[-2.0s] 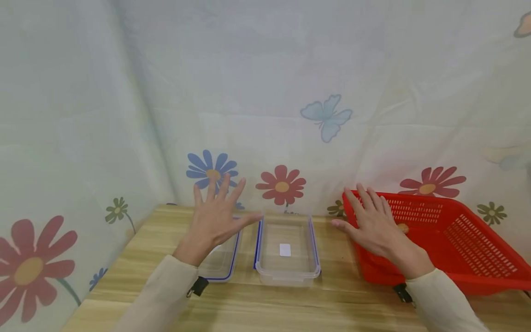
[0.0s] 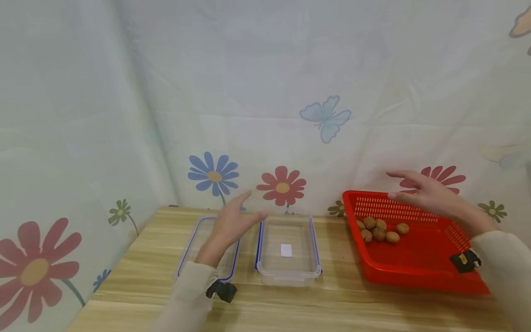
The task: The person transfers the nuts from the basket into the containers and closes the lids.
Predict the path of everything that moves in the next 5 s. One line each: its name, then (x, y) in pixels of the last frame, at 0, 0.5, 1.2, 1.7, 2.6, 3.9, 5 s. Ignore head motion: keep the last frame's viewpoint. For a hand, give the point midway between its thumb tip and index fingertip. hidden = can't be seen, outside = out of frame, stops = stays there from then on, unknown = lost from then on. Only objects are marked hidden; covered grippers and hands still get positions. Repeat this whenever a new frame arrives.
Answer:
walnut: (402, 229) (402, 229) (402, 229) (402, 229) (402, 229) (403, 229) (377, 195)
left hand: (253, 200) (255, 207) (258, 214) (259, 219) stops
right hand: (378, 184) (384, 188) (386, 199) (390, 206) (391, 221) (392, 227) (368, 194)

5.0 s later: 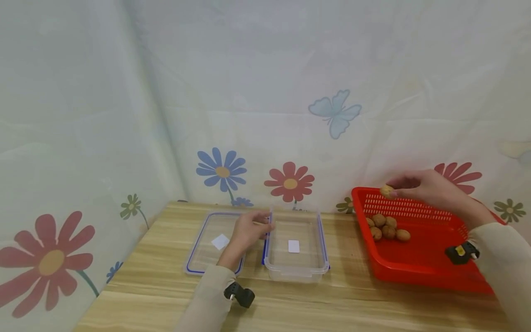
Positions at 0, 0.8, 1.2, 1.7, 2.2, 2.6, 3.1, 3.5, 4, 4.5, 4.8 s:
walnut: (387, 192) (357, 195) (341, 202) (322, 213) (304, 224) (295, 232) (286, 243) (282, 250) (281, 256) (278, 262) (278, 264)
right hand: (378, 191) (352, 194) (336, 201) (317, 211) (300, 221) (291, 229) (280, 239) (277, 246) (276, 252) (274, 258) (275, 260)

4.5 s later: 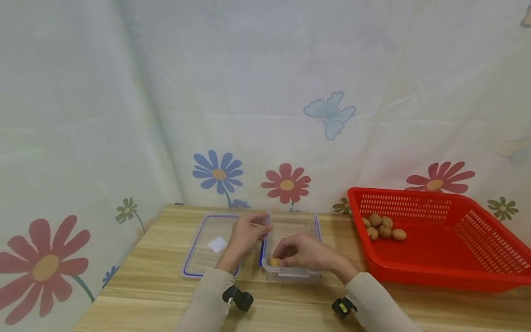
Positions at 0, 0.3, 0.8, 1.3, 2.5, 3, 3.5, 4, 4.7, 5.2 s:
right hand: (272, 259) (272, 261) (273, 262) (273, 255) (298, 224) (319, 213) (339, 202) (355, 197) (371, 201) (378, 207)

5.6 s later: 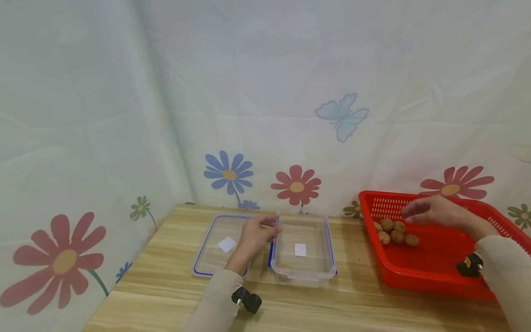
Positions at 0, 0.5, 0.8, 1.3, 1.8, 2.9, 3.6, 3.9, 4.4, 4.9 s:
walnut: (412, 240) (412, 240) (412, 240) (412, 240) (412, 241) (402, 224) (389, 210) (381, 204) (367, 202) (352, 206)
right hand: (395, 216) (400, 225) (400, 229) (398, 233) (399, 236) (390, 222) (378, 208) (371, 203) (360, 201) (347, 204)

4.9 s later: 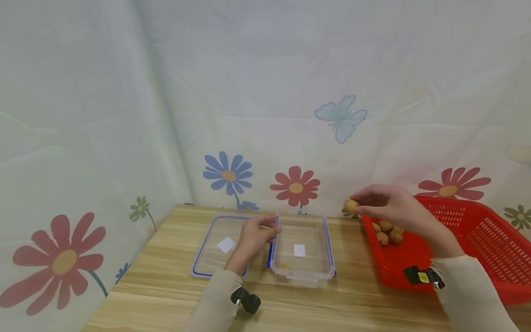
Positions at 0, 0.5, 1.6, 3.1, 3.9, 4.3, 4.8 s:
walnut: (351, 207) (338, 212) (311, 235) (296, 263) (296, 268) stops
right hand: (346, 205) (333, 210) (305, 232) (290, 259) (291, 264) stops

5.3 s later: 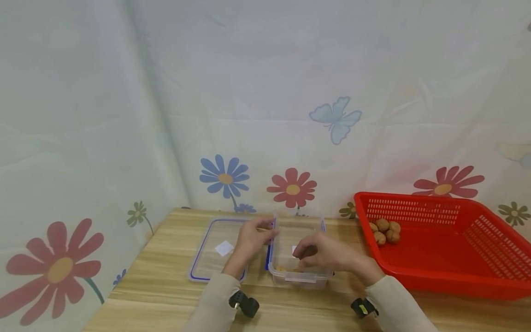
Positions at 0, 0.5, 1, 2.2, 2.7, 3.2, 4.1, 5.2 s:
right hand: (290, 259) (297, 245) (310, 227) (351, 200) (359, 201) (368, 205) (374, 213) (376, 229)

